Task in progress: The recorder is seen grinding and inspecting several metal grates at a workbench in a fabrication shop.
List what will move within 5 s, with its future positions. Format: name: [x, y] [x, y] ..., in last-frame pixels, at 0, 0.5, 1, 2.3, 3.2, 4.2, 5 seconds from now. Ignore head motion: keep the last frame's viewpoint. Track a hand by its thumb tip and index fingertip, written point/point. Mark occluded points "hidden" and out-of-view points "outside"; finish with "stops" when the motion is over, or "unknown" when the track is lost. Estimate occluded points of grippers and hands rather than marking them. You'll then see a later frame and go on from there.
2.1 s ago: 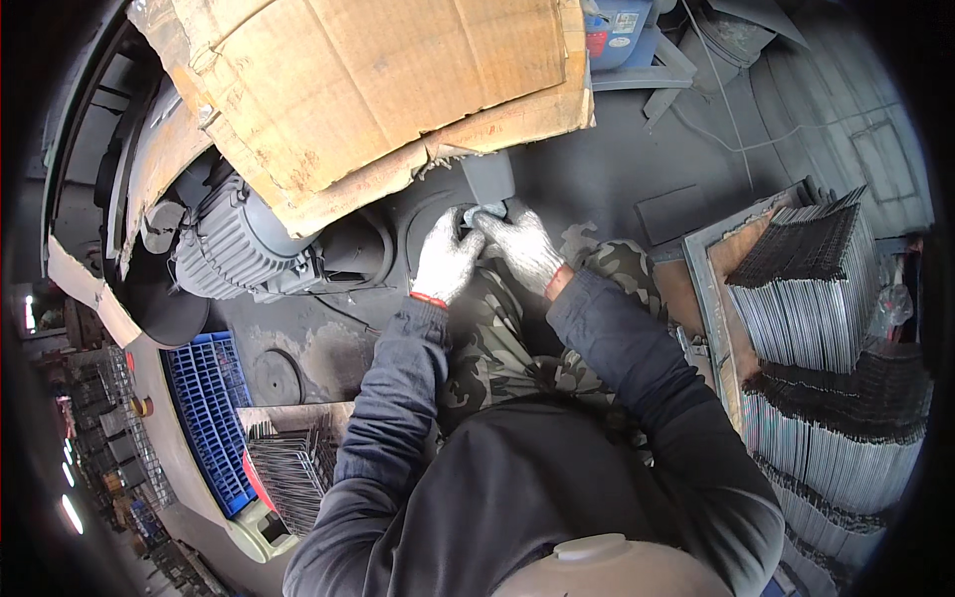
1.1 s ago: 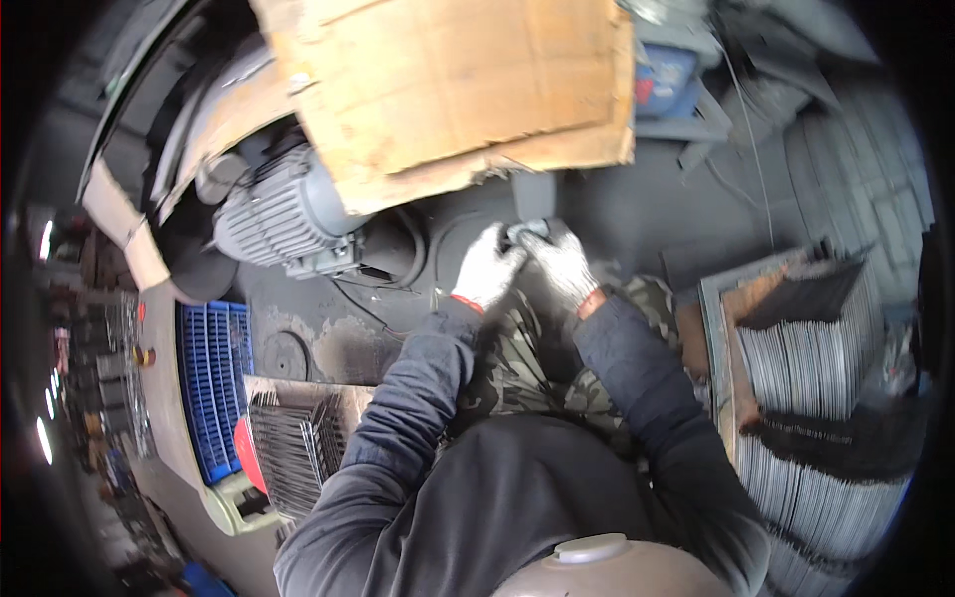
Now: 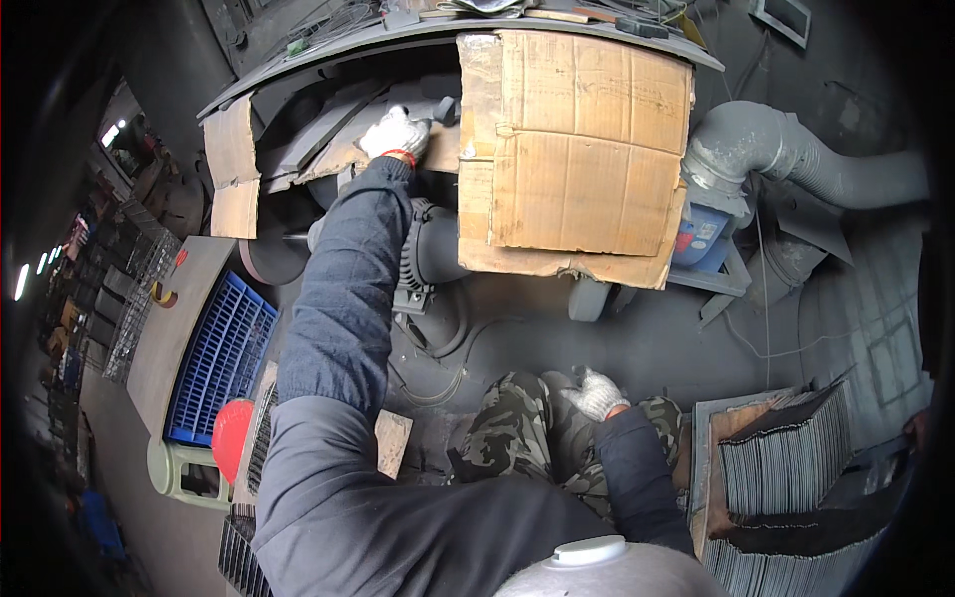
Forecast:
metal wire grate: hidden hidden hidden [295, 447] [360, 399] [582, 383] [601, 372]
left hand: [423, 118]/[393, 113] [434, 139]/[410, 122] [475, 101]/[489, 111] [255, 420]/[255, 416] [326, 345]/[318, 338] [545, 353]/[543, 347] [570, 345]/[564, 345]
right hand: [561, 391]/[575, 368] [555, 395]/[569, 377] [566, 393]/[584, 376] [567, 394]/[582, 395] [580, 394]/[593, 362] [632, 377]/[632, 375] [642, 367]/[646, 361]

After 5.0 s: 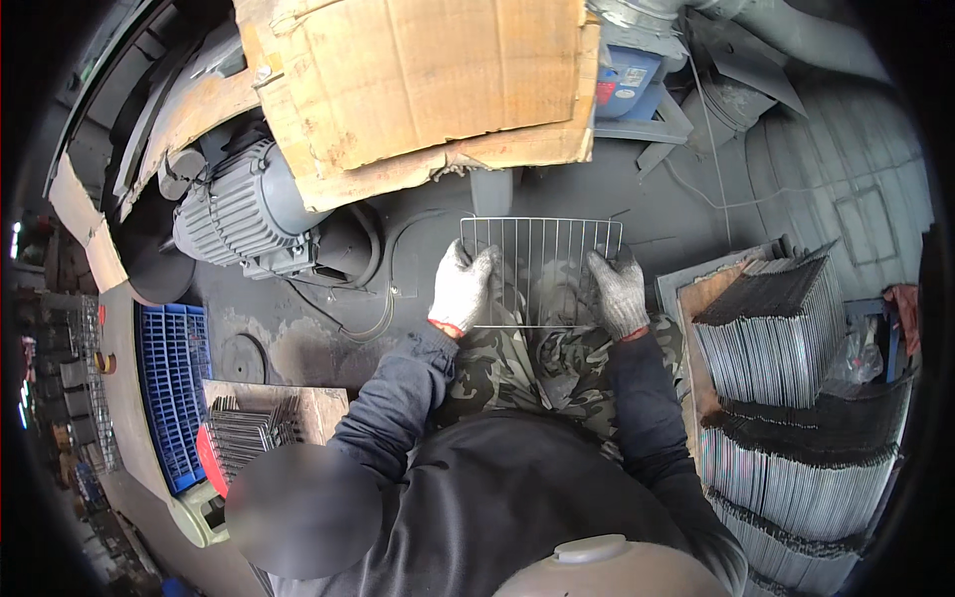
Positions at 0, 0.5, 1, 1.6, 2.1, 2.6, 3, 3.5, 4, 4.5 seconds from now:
metal wire grate: [539, 272] [538, 273] [533, 271] [543, 271] [526, 270] [482, 278] [484, 271] [529, 270] [438, 311] [480, 322]
left hand: [492, 250]/[485, 251] [483, 254]/[468, 247] [478, 254]/[469, 255] [489, 252]/[476, 259] [477, 254]/[468, 259] [437, 257]/[431, 264] [428, 260]/[434, 264] [473, 258]/[479, 258] [388, 317]/[380, 297] [423, 315]/[399, 309]
right hand: [588, 255]/[591, 247] [580, 253]/[580, 247] [574, 251]/[574, 242] [588, 249]/[589, 238] [569, 250]/[570, 241] [539, 257]/[540, 259] [533, 264]/[527, 263] [583, 262]/[579, 252] [490, 308]/[494, 286] [553, 313]/[558, 290]

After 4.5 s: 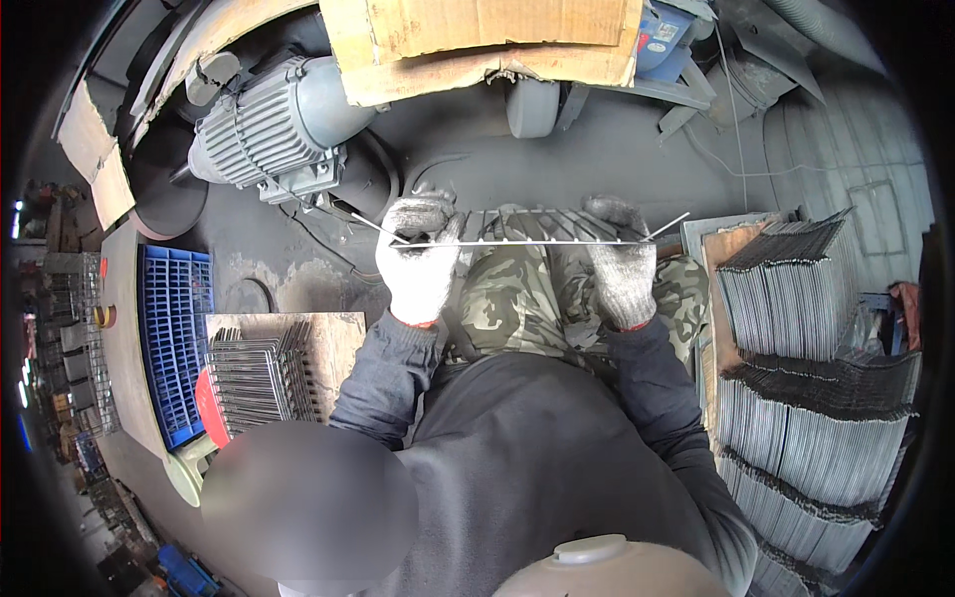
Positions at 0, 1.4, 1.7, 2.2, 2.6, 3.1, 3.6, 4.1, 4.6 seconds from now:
metal wire grate: [521, 231] [568, 198] [576, 183] [561, 179] [573, 178] [562, 173] [536, 184] [515, 192] [480, 195]
left hand: [461, 221]/[437, 211] [524, 200]/[510, 197] [538, 177]/[525, 179] [522, 177]/[506, 182] [536, 175]/[520, 182] [525, 177]/[509, 182] [499, 181]/[484, 186] [481, 182]/[473, 184] [433, 181]/[439, 185]
right hand: [593, 230]/[599, 207] [614, 209]/[627, 186] [617, 181]/[620, 180] [601, 181]/[605, 177] [615, 176]/[619, 172] [606, 174]/[612, 170] [580, 176]/[583, 169] [573, 179]/[573, 188] [541, 204]/[542, 200]

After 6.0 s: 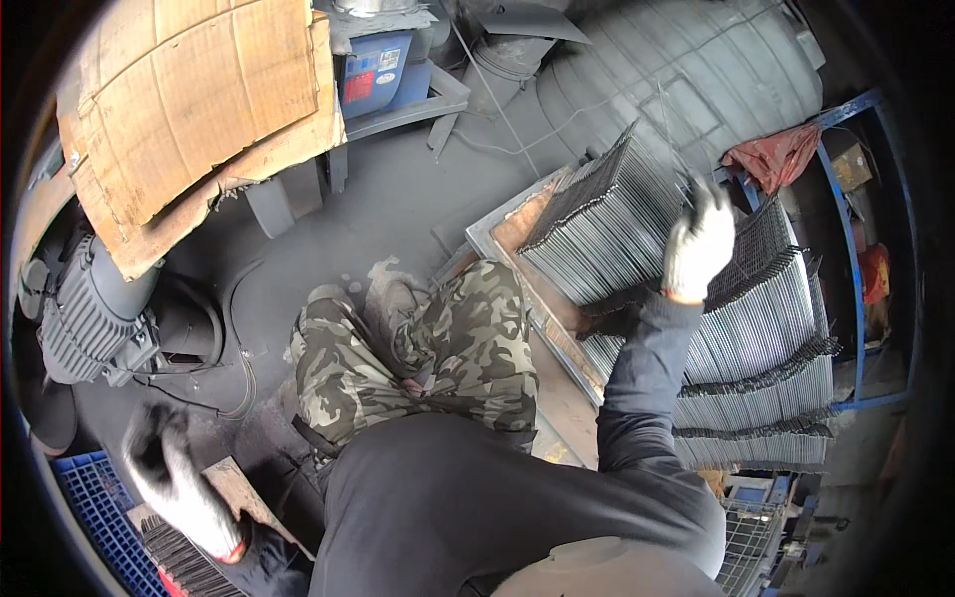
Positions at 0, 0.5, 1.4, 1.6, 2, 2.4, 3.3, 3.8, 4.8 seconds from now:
metal wire grate: [675, 157] [634, 174] [573, 194] stops
metal wire grate: hidden hidden [203, 557] [211, 566] [192, 483] [298, 302] [351, 273] [338, 279] [305, 306]
left hand: [160, 428]/[145, 406] [167, 591]/[152, 588] [163, 570]/[169, 574] [172, 584]/[173, 582] [143, 502]/[135, 498] [214, 324]/[171, 316] [294, 266]/[288, 279] [274, 280]/[267, 292] [254, 314]/[254, 311]
right hand: [701, 204]/[699, 176] [644, 209]/[645, 189] [563, 214]/[587, 190] [507, 225]/[525, 191] [326, 360]/[302, 295] [341, 260]/[343, 254] [376, 236]/[380, 224] [364, 249]/[366, 242] [333, 260]/[330, 255]

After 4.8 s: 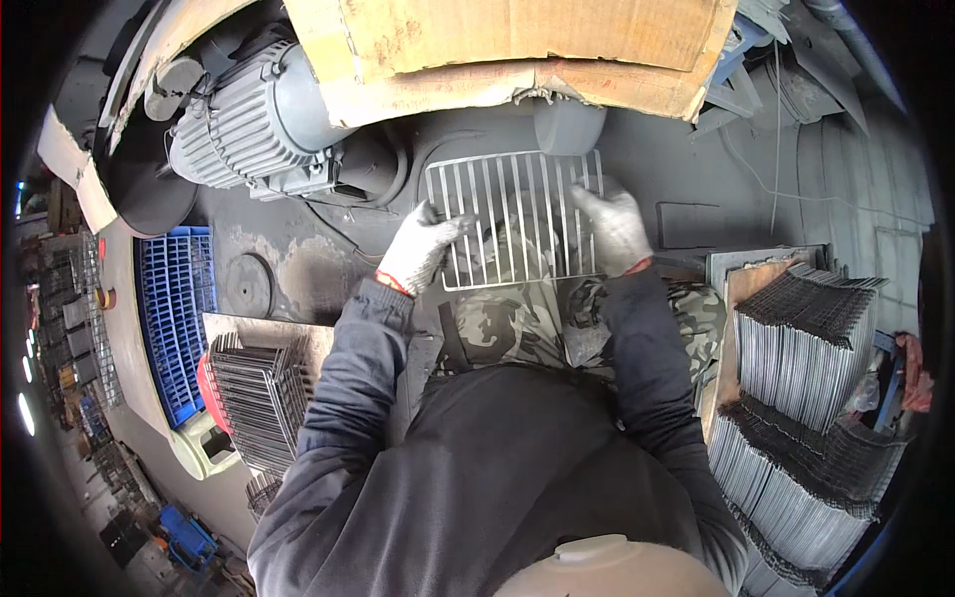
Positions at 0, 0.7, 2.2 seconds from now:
metal wire grate: [515, 218] [530, 216] [575, 221]
left hand: [468, 211]/[465, 203] [475, 205]/[474, 205] [531, 248]/[518, 239]
right hand: [577, 200]/[575, 191] [595, 223]/[592, 209] [659, 275]/[690, 242]

